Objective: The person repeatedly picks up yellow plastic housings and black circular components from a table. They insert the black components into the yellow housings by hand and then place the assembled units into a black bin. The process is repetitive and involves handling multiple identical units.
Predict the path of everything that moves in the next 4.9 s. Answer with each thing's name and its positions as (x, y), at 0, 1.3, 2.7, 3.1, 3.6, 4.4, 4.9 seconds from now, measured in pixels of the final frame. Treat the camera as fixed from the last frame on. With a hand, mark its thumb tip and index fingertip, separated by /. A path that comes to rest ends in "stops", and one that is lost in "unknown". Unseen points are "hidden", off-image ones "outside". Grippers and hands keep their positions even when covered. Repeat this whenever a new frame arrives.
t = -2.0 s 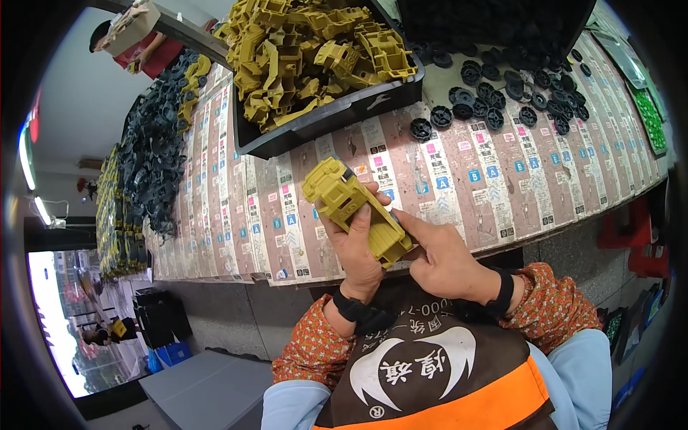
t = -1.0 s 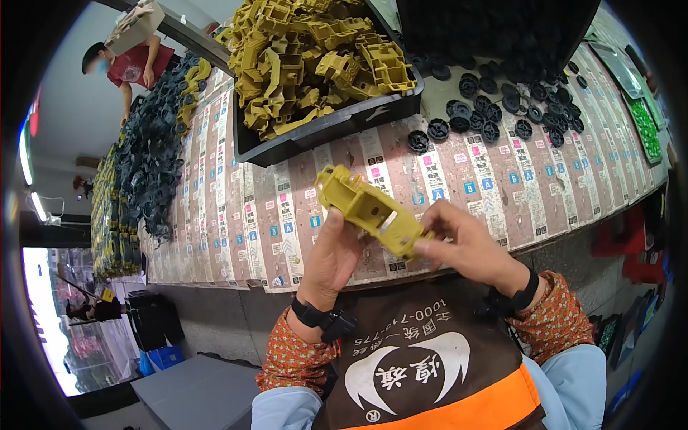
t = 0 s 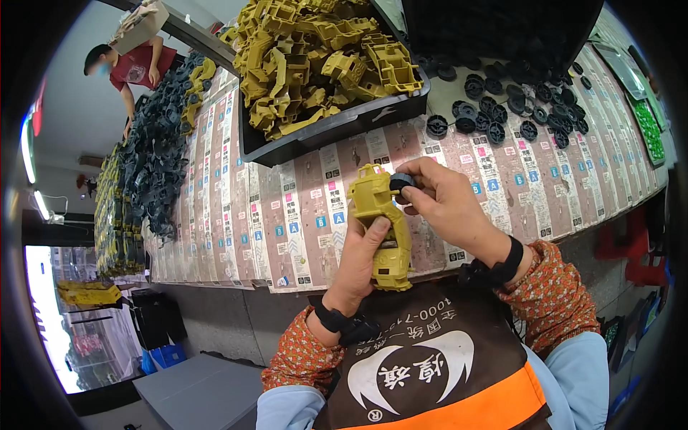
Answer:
yellow plastic car housing: (384, 226) (355, 209) (327, 228) (211, 150) (215, 104) stops
yellow plastic car housing: hidden hidden hidden hidden (281, 63) (388, 201) (375, 228)
black plastic wheel: (401, 185) (352, 170) (301, 196) hidden hidden hidden hidden
black plastic wheel: (436, 126) (436, 126) (350, 258) hidden hidden hidden hidden
black plastic wheel: (496, 133) (496, 133) (496, 133) (496, 133) (496, 133) (494, 130) (480, 168)
left hand: (383, 217)/(377, 197) (357, 199)/(353, 182) (318, 218)/(307, 206) (169, 161)/(182, 156) (313, 75)/(276, 60) (362, 208)/(377, 209) (363, 214)/(333, 176)
right hand: (407, 191)/(403, 174) (445, 119)/(443, 115) (396, 261)/(375, 236) (439, 237)/(425, 228) (464, 235)/(453, 223) (498, 140)/(492, 120) (482, 174)/(482, 161)

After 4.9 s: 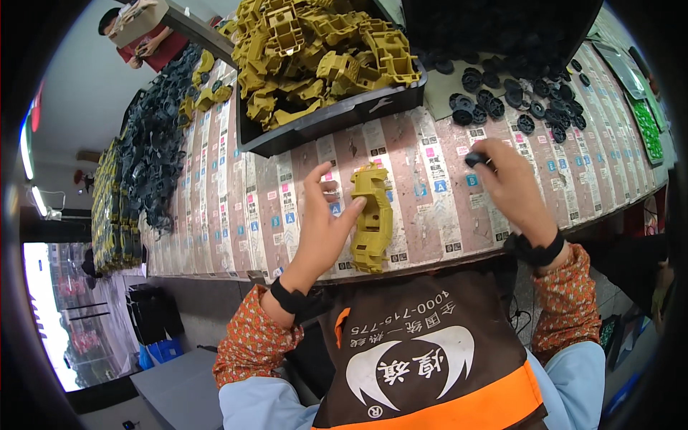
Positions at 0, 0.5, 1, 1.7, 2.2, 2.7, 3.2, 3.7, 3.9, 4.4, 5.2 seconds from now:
yellow plastic car housing: (371, 218) (379, 226) (387, 246) (399, 252) (350, 209) (341, 199) (335, 203) (373, 201) (397, 226) (392, 227) (353, 211)
black plastic wheel: (476, 159) (416, 195) (403, 199) (415, 216) (353, 164) (335, 156) (331, 166) (374, 188) (392, 198) (438, 224) (342, 250)
black plastic wheel: (461, 116) (461, 116) (461, 116) (461, 116) (459, 115) (393, 213) (384, 225) (375, 244) (371, 251) (362, 271) hidden
left hand: (359, 205)/(329, 167) (379, 209)/(376, 192) (391, 236)/(372, 202) (404, 240)/(388, 208) (348, 193)/(355, 181) (339, 188)/(337, 173) (336, 193)/(324, 179) (384, 199)/(365, 178) (408, 234)/(403, 197) (367, 204)/(382, 177) (304, 173)/(348, 158)
right hand: (478, 165)/(478, 153) (418, 200)/(419, 186) (406, 211)/(400, 192) (426, 246)/(416, 211) (469, 113)/(463, 104) (399, 220)/(393, 199) (401, 248)/(386, 217) (427, 223)/(406, 191) (420, 213)/(405, 169) (447, 181)/(429, 177) (464, 99)/(456, 80)

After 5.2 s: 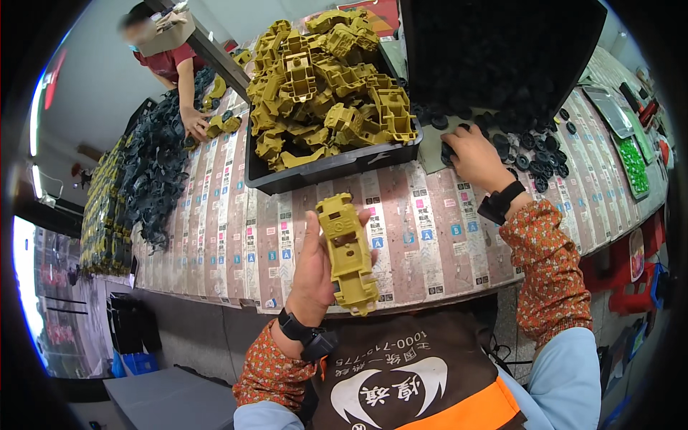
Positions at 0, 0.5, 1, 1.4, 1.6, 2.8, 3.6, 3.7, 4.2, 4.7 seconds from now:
yellow plastic car housing: (347, 253) (381, 264) (390, 278) (387, 289) (397, 286) (328, 271) (317, 265) (315, 271) (220, 199) (182, 121)
black plastic wheel: hidden hidden (364, 242) (369, 256) (390, 246) hidden (283, 247) (281, 248) hidden hidden
black plastic wheel: (448, 155) (407, 224) (406, 239) (410, 255) (401, 251) (330, 220) (313, 226) (310, 231) hidden hidden
black plastic wheel: hidden hidden hidden hidden hidden (376, 265) (361, 279) (358, 288) hidden hidden
left hand: (306, 215)/(347, 205) (366, 234)/(378, 222) (394, 258)/(372, 223) (400, 272)/(381, 235) (417, 262)/(391, 226) (328, 250)/(335, 235) (326, 256)/(304, 234) (323, 260)/(304, 240) (202, 192)/(216, 186) (320, 63)/(280, 44)
right hand: (455, 153)/(449, 136) (413, 233)/(403, 210) (413, 259)/(406, 218) (422, 276)/(403, 238) (435, 245)/(420, 229) (381, 270)/(375, 255) (380, 307)/(361, 272) (375, 314)/(353, 280) (414, 264)/(399, 256) (452, 265)/(440, 253)

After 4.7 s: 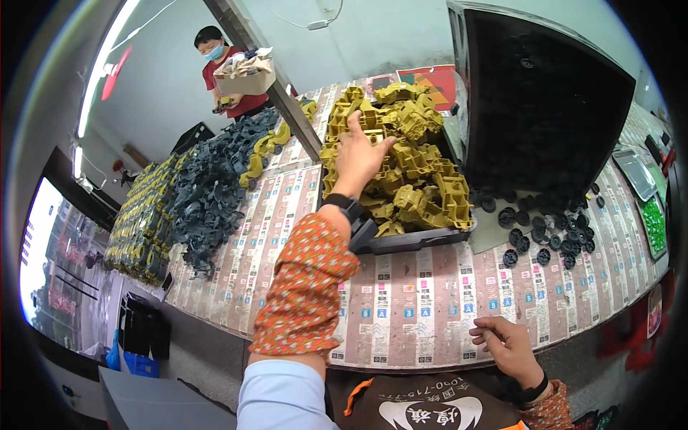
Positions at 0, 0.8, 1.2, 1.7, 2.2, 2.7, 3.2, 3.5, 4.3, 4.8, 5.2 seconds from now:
yellow plastic car housing: (375, 142) (389, 258) (426, 306) (430, 326) (436, 331) (444, 338) (414, 294) (418, 292) (423, 303) (433, 315) (455, 301)
black plastic wheel: hidden (511, 257) (513, 261) (459, 292) (456, 296) (467, 305) (417, 252) (417, 253) (435, 271) (436, 293) (437, 312)
black plastic wheel: hidden hidden hidden (527, 248) (527, 248) (527, 248) (524, 249) (465, 306) (456, 327) (444, 311) (434, 297)
left hand: (391, 140)/(355, 114) (370, 243)/(390, 218) (414, 291)/(435, 278) (427, 305)/(445, 297) (440, 317)/(437, 301) (453, 321)/(450, 306) (417, 282)/(422, 275) (421, 283)/(422, 272) (427, 296)/(420, 280) (441, 312)/(438, 289) (416, 301)/(436, 279)
right hand: (487, 334)/(478, 323) (526, 261)/(523, 252) (518, 261)/(516, 248) (462, 294)/(464, 287) (460, 310)/(459, 292) (476, 317)/(469, 303) (523, 249)/(525, 240) (458, 314)/(456, 300) (452, 348)/(448, 325) (474, 318)/(466, 304) (487, 298)/(482, 287)

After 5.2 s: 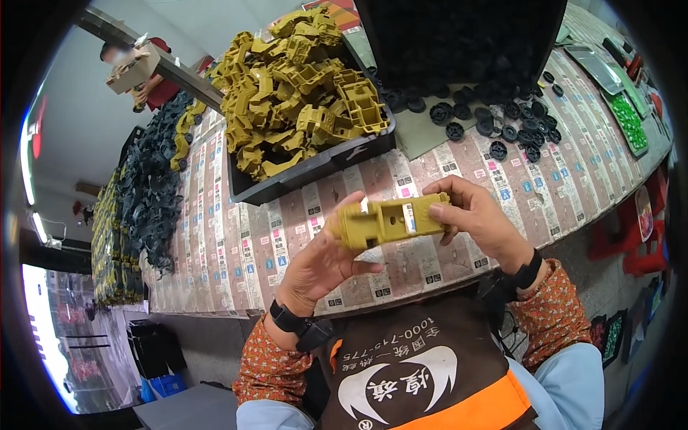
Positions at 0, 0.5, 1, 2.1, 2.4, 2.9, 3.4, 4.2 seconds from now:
yellow plastic car housing: (391, 220) (365, 218) (369, 232) (390, 258) (360, 240) (345, 225) (335, 235) (318, 254)
black plastic wheel: (373, 237) (381, 264) hidden hidden hidden hidden hidden hidden
black plastic wheel: (349, 221) (324, 202) hidden (371, 230) (354, 232) (326, 233) (292, 235) hidden
black plastic wheel: (455, 131) (454, 131) (409, 184) (405, 223) (370, 205) (339, 184) (323, 207) hidden
black plastic wheel: hidden hidden hidden hidden (446, 118) (389, 239) (381, 252) (370, 270)
left hand: (332, 231)/(365, 200) (330, 202)/(355, 185) (365, 208)/(374, 200) (400, 246)/(386, 221) (362, 225)/(358, 207) (336, 207)/(346, 199) (335, 225)/(312, 206) (327, 244)/(296, 222)
right hand: (431, 210)/(425, 197) (457, 131)/(464, 123) (415, 187)/(415, 175) (422, 227)/(412, 219) (452, 121)/(449, 105) (395, 242)/(389, 228) (392, 263)/(383, 240) (389, 286)/(367, 272)

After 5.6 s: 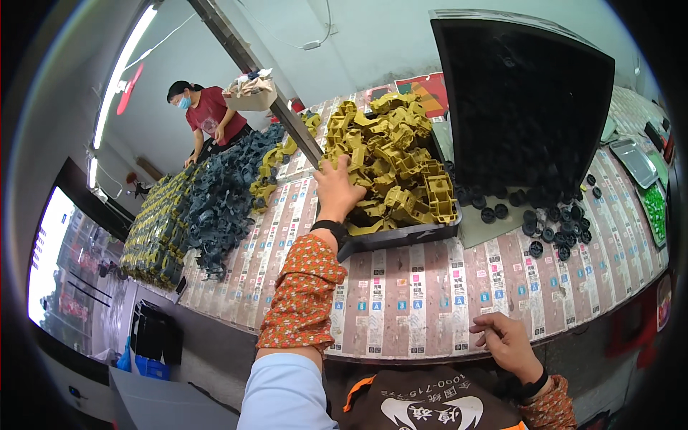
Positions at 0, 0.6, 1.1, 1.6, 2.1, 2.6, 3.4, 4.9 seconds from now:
yellow plastic car housing: (335, 161) (295, 159) (345, 214) (376, 299) (409, 322) (425, 324) (432, 341) (400, 298)
yellow plastic car housing: hidden (328, 145) (370, 210) stops
black plastic wheel: (535, 248) (535, 248) (535, 248) (535, 248) (536, 245) (468, 294) (456, 316) (398, 261)
left hand: (358, 190)/(347, 159) (329, 183)/(325, 156) (344, 234)/(342, 200) (375, 290)/(384, 270) (401, 296)/(419, 295) (432, 308)/(433, 296) (445, 334)/(438, 309) (405, 287)/(396, 275)
right hand: (490, 333)/(478, 322) (491, 324)/(480, 315) (471, 312)/(461, 301) (496, 295)/(488, 289) (538, 250)/(537, 236) (467, 299)/(468, 291) (458, 328)/(457, 314) (437, 319)/(435, 301)

